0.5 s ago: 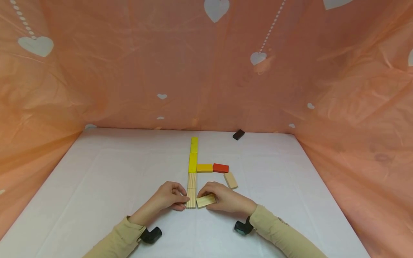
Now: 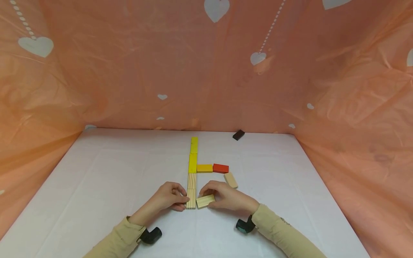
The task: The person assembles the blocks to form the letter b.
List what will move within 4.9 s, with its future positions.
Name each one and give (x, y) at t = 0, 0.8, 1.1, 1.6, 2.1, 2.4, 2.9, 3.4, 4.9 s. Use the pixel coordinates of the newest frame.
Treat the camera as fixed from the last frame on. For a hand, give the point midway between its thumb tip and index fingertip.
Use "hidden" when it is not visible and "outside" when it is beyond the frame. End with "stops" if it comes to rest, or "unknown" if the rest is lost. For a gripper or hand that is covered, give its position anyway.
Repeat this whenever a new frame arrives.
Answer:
black block: (239, 135) (239, 135) (239, 135) (237, 136) (238, 135) (238, 135) (237, 139) (236, 143) (233, 166)
right hand: (202, 200) (231, 147) (235, 138) (235, 136) (235, 135) (236, 136) (233, 141) (232, 145) (227, 168)

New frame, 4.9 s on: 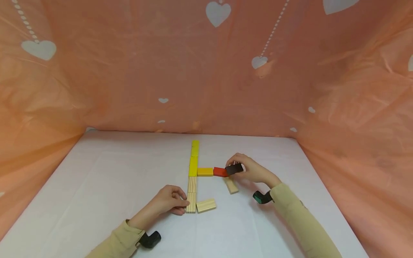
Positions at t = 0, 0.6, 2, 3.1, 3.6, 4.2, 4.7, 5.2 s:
black block: (234, 169) (227, 188) (223, 201) (223, 200) (223, 200) (223, 200) stops
right hand: (228, 172) (221, 191) (219, 203) (228, 180) (228, 182) (224, 198) (226, 196) (229, 188)

